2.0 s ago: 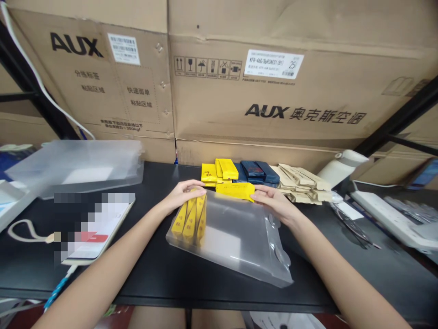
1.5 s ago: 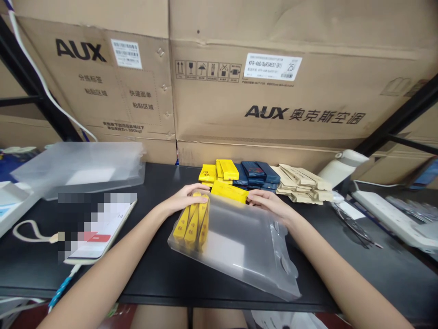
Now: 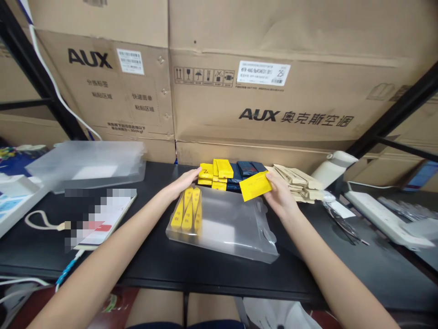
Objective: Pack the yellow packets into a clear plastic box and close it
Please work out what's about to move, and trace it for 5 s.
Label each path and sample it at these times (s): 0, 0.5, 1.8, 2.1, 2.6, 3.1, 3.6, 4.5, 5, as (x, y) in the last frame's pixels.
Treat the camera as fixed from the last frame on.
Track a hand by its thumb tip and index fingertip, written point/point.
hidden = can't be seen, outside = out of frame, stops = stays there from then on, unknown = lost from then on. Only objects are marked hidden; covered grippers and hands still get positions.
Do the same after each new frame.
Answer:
clear plastic box: (222, 222) (222, 222) (220, 223) (220, 221) (220, 222) (219, 222) (203, 207) stops
yellow packet: (255, 186) (245, 186) (254, 175) (252, 171) (253, 172) (253, 174) (262, 188) (236, 209) (241, 214)
left hand: (202, 167)/(206, 171) (189, 177)/(188, 177) (193, 193)/(194, 187) (193, 193)/(194, 187) (193, 193)/(194, 188) (193, 193)/(194, 188) (182, 181)/(182, 177) stops
right hand: (265, 175)/(266, 173) (258, 176)/(262, 184) (263, 173)/(261, 173) (262, 174)/(260, 174) (263, 174)/(263, 176) (265, 174)/(262, 174) (270, 177)/(266, 179) (250, 209)/(241, 199) (253, 217)/(248, 209)

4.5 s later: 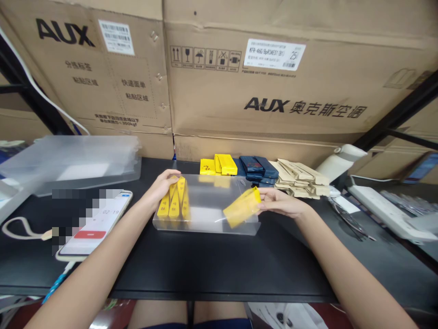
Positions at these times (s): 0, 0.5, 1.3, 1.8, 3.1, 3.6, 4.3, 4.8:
clear plastic box: (206, 205) (205, 203) (217, 216) (235, 223) (239, 227) (239, 230) stops
yellow packet: (242, 207) (248, 214) (239, 208) (227, 220) (223, 216) (225, 229) (224, 227) (223, 223)
left hand: (180, 180)/(181, 173) (181, 179)/(181, 174) (192, 184)/(192, 179) (204, 193)/(205, 188) (209, 195)/(207, 192) (210, 197)/(207, 193) stops
right hand: (258, 208)/(246, 197) (262, 217)/(256, 208) (250, 210)/(239, 200) (238, 213)/(232, 208) (231, 212)/(224, 199) (228, 220)/(223, 206) stops

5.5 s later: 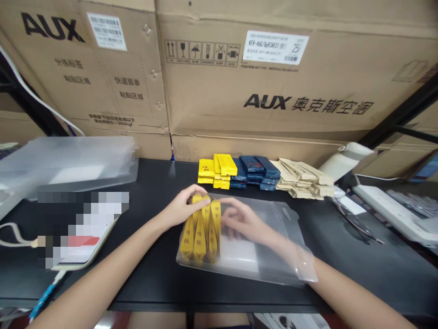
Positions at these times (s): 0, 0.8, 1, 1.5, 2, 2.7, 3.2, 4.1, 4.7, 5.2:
clear plastic box: (243, 238) (241, 234) (240, 233) (237, 229) (226, 220) (228, 223) stops
yellow packet: (216, 224) (213, 222) (205, 208) stops
yellow packet: (206, 166) (206, 166) (206, 166) (206, 166) (206, 166) (206, 166) (207, 166) (198, 155) (232, 195) (239, 189)
left hand: (210, 200)/(208, 196) (205, 197)/(206, 195) (205, 196)/(205, 194) (203, 193)/(202, 192) (196, 188)/(197, 187) (193, 175)/(193, 177) (201, 176)/(201, 181) (182, 168)/(187, 174) (210, 194)/(209, 205) (218, 199)/(216, 202)
right hand: (221, 218)/(216, 203) (228, 222)/(222, 223) (226, 220)/(217, 217) (230, 215)/(214, 205) (240, 198)/(234, 196) (279, 190)/(289, 192) (276, 188)/(285, 191) (279, 186)/(287, 191) (255, 184)/(255, 179) (261, 181)/(261, 182)

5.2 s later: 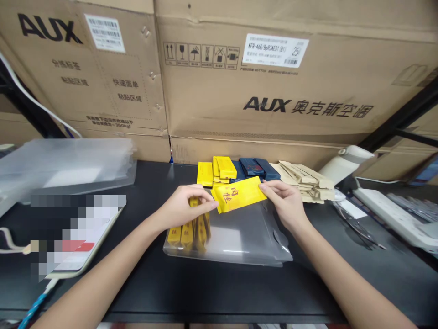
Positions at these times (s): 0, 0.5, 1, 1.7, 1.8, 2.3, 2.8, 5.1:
clear plastic box: (227, 229) (227, 229) (227, 229) (227, 229) (227, 229) (227, 229) (227, 229) (216, 212)
yellow packet: (239, 195) (240, 196) (237, 196) (226, 204) (226, 204) (228, 198) (228, 197) (279, 195)
left hand: (216, 205)/(215, 208) (213, 206)/(213, 212) (215, 207)/(219, 208) (225, 219)/(228, 199) (224, 218)/(226, 199) (215, 208)/(220, 187) (209, 208)/(219, 184) (190, 185)/(191, 182)
right hand: (261, 186)/(261, 187) (263, 188)/(261, 189) (262, 188)/(261, 189) (252, 198)/(252, 200) (251, 199)/(253, 199) (252, 196)/(253, 195) (252, 196)/(253, 195) (286, 175)/(286, 175)

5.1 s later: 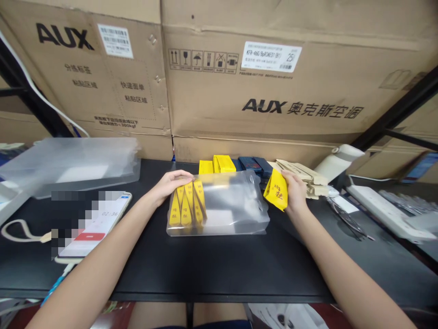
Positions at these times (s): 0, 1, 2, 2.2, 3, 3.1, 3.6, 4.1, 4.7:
clear plastic box: (217, 205) (212, 196) (231, 231) (234, 237) stops
yellow packet: (276, 190) (236, 189) (221, 227) (218, 234) (218, 231) (217, 230) stops
left hand: (193, 179)/(193, 177) (186, 173)/(184, 173) (207, 189)/(207, 190) (210, 192)/(211, 193) stops
right hand: (283, 171)/(283, 172) (255, 188)/(252, 184) (233, 216)/(227, 214) (229, 221)/(219, 216) (223, 220)/(218, 209) (222, 222)/(218, 208) (222, 228)/(218, 207) (224, 235)/(226, 224) (217, 249)/(220, 237)

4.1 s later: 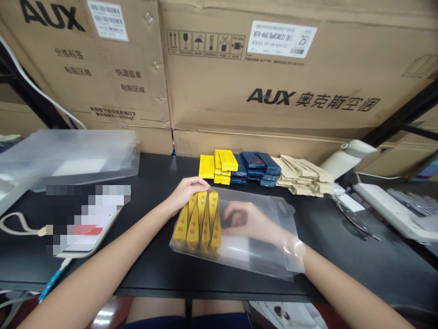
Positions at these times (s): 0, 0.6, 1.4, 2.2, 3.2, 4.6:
right hand: (224, 233)/(226, 221) (216, 247)/(220, 234) (214, 250)/(220, 233) (214, 247)/(217, 233) (213, 253)/(219, 234) (227, 224)/(219, 214)

